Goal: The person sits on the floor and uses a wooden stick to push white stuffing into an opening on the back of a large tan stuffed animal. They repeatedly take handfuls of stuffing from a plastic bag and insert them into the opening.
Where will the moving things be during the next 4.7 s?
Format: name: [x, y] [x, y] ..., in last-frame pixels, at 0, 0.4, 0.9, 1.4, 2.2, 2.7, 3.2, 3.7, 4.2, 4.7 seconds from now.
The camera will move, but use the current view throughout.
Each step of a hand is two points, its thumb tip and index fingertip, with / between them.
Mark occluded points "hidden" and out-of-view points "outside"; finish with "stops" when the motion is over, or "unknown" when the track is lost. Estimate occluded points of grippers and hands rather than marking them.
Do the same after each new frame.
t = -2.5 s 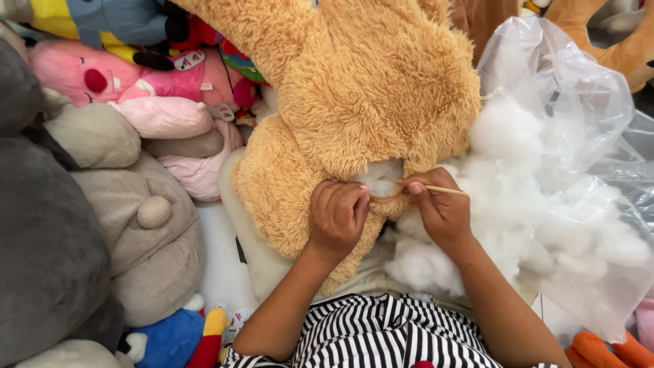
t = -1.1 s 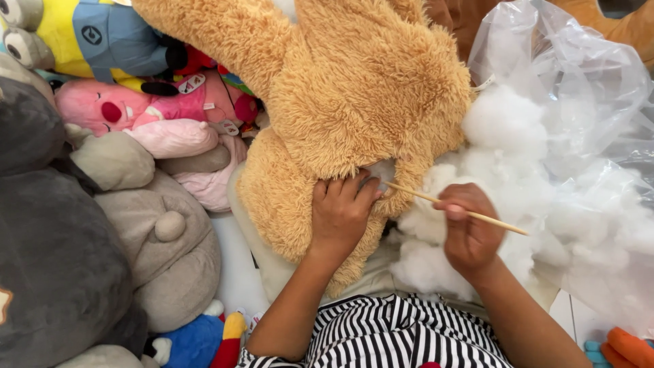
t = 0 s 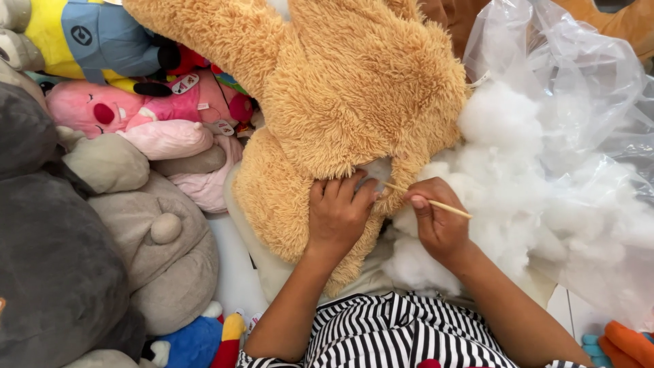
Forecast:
thin wooden stick: [427, 200] [434, 202] [441, 208] [434, 212] [454, 189] [521, 186] [501, 201] [496, 198] [470, 228] [444, 215]
left hand: [379, 194]/[372, 182] [387, 206]/[367, 181] [392, 203]/[365, 182] [392, 200]/[363, 169] [395, 203]/[369, 172] [398, 207]/[380, 176] [428, 213]/[435, 191] [431, 210]/[421, 203] [436, 222]/[433, 218] [418, 217]/[411, 215]
right hand: [417, 196]/[405, 196] [427, 198]/[413, 200] [435, 215]/[427, 203] [425, 221]/[416, 208] [455, 188]/[438, 186] [553, 161]/[527, 180] [513, 163]/[502, 191] [508, 162]/[498, 188] [450, 229]/[445, 210] [434, 214]/[433, 212]

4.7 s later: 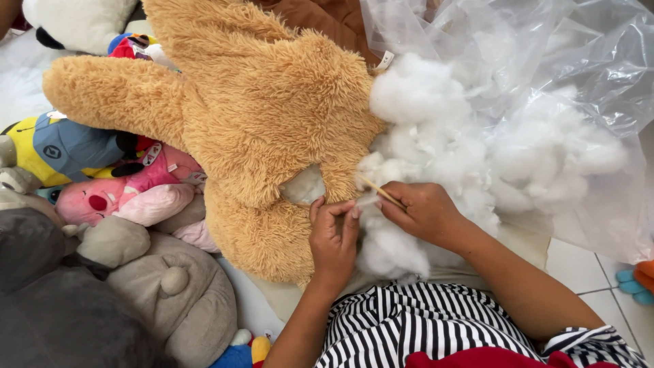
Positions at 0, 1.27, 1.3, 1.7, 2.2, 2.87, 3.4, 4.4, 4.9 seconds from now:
thin wooden stick: [390, 198] [386, 195] [373, 197] [328, 196] [323, 197] [322, 193] [326, 193] [319, 203] [339, 195]
left hand: [357, 210]/[354, 209] [284, 209]/[281, 201] [285, 209]/[281, 201] [296, 206]/[294, 194] [298, 204]/[296, 199] [304, 203]/[299, 199] [303, 203]/[299, 200] [297, 205]/[295, 203] [295, 205]/[295, 201]
right hand: [380, 200]/[380, 199] [391, 207]/[382, 188] [370, 211]/[366, 192] [320, 201]/[323, 196] [301, 203]/[312, 201] [305, 196]/[312, 194] [311, 198]/[315, 191] [308, 206]/[310, 204] [323, 198]/[328, 194]

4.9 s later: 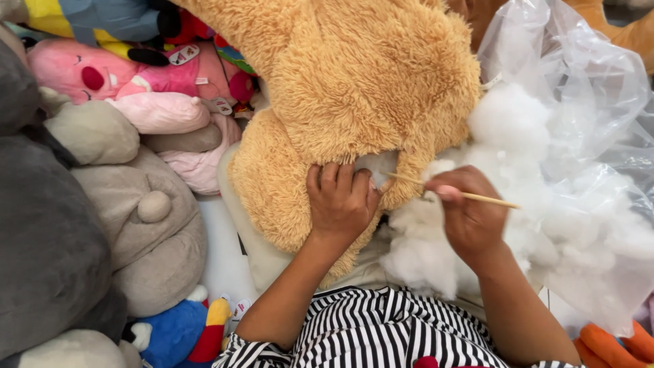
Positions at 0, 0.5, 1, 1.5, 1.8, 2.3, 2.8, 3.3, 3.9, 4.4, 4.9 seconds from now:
thin wooden stick: [452, 191] [648, 197] [462, 182] [477, 202] [539, 209] [503, 200] [492, 198] [488, 196] [486, 194] [476, 190] [574, 230]
clump of white stuffing: hidden [440, 208] [444, 213] [460, 217] [487, 190] [466, 191] [473, 202] [479, 206] [479, 206] [452, 195] [450, 185]
left hand: [369, 181]/[364, 177] [386, 186]/[373, 175] [443, 276]/[456, 248] [462, 249]/[449, 253] [482, 226]/[471, 228] [415, 257]/[441, 220] [461, 167]/[471, 149] [474, 179]/[476, 176] [473, 184]/[472, 179] [388, 172]/[386, 146] [362, 179]/[358, 172]
right hand: [442, 188]/[427, 185] [612, 187]/[570, 208] [444, 205]/[449, 178] [468, 226]/[458, 206] [502, 220]/[510, 213] [484, 214]/[483, 191] [479, 225]/[478, 192] [475, 225]/[476, 194] [474, 223]/[476, 188] [465, 216]/[468, 183] [651, 224]/[614, 225]

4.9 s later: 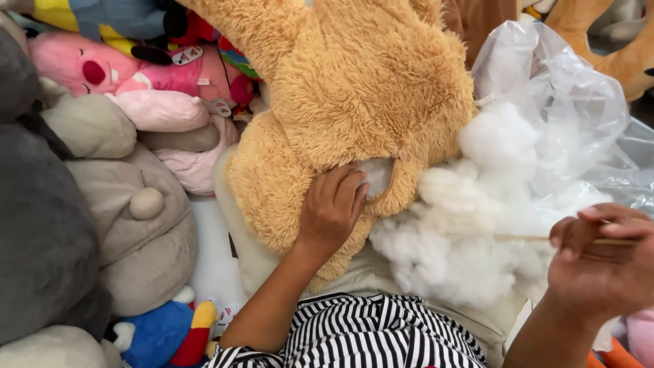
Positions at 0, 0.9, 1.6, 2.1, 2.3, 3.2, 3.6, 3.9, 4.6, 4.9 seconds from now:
thin wooden stick: [567, 239] [415, 194] [415, 207] [422, 211] [407, 202] [421, 213] [425, 219] [413, 212] [425, 210] [516, 208]
left hand: [364, 183]/[361, 176] [362, 191]/[359, 174] [374, 197]/[360, 177] [376, 194]/[360, 173] [376, 198]/[363, 177] [377, 195]/[362, 181] [376, 192]/[362, 181] [376, 195]/[364, 175] [379, 193]/[367, 176] [386, 197]/[373, 176]
right hand: [639, 235]/[605, 235] [403, 193]/[396, 183] [407, 207]/[398, 199] [412, 212]/[402, 200] [400, 201]/[393, 193] [412, 213]/[406, 206] [417, 223]/[407, 209] [403, 211]/[394, 204] [407, 205]/[402, 195] [520, 207]/[479, 206]

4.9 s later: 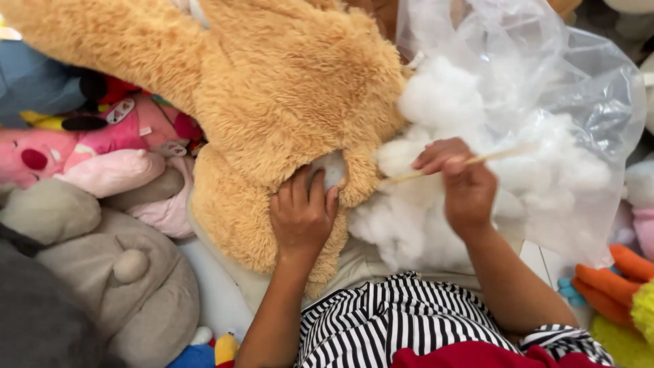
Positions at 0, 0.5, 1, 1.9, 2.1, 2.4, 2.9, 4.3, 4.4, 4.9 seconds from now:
thin wooden stick: [457, 165] [465, 169] [461, 155] [431, 198] [428, 196] [425, 198] [424, 186] [358, 189] [363, 192] [357, 193]
small tuft of white stuffing: hidden hidden [421, 208] [406, 199] [412, 198] [413, 202] [380, 199] hidden hidden hidden
left hand: [337, 190]/[320, 172] [392, 217]/[386, 199] [419, 208]/[412, 201] [403, 200]/[407, 198] [417, 210]/[405, 183] [410, 203]/[412, 195] [378, 202]/[376, 193] [334, 199]/[321, 181] stops
right hand: [457, 163]/[426, 172] [460, 151]/[460, 182] [455, 156]/[452, 184] [422, 200]/[417, 198] [423, 201]/[418, 197] [421, 202]/[415, 197] [421, 190]/[416, 187] [347, 196]/[346, 183] [358, 198]/[352, 184] [341, 194]/[339, 185]

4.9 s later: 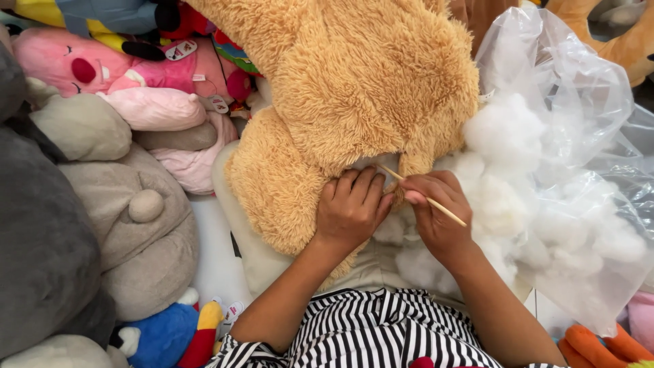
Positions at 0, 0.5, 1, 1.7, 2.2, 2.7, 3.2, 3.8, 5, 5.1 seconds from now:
thin wooden stick: [423, 195] [419, 194] [418, 196] [416, 196] [427, 202] [457, 209] [443, 199] [479, 201] [500, 234] [512, 236]
left hand: [395, 194]/[381, 174] [393, 194]/[380, 173] [394, 192]/[379, 173] [395, 192]/[380, 173] [396, 191]/[381, 174] [392, 193]/[381, 176] [390, 193]/[383, 176] [393, 195]/[384, 177] [491, 234]/[490, 223] [488, 235]/[484, 229]
right hand: [409, 192]/[403, 182] [403, 188]/[397, 182] [400, 190]/[398, 190] [401, 188]/[395, 184] [414, 194]/[410, 199] [451, 203]/[434, 206] [434, 194]/[420, 196] [483, 196]/[457, 197] [484, 231]/[475, 230] [494, 230]/[484, 235]

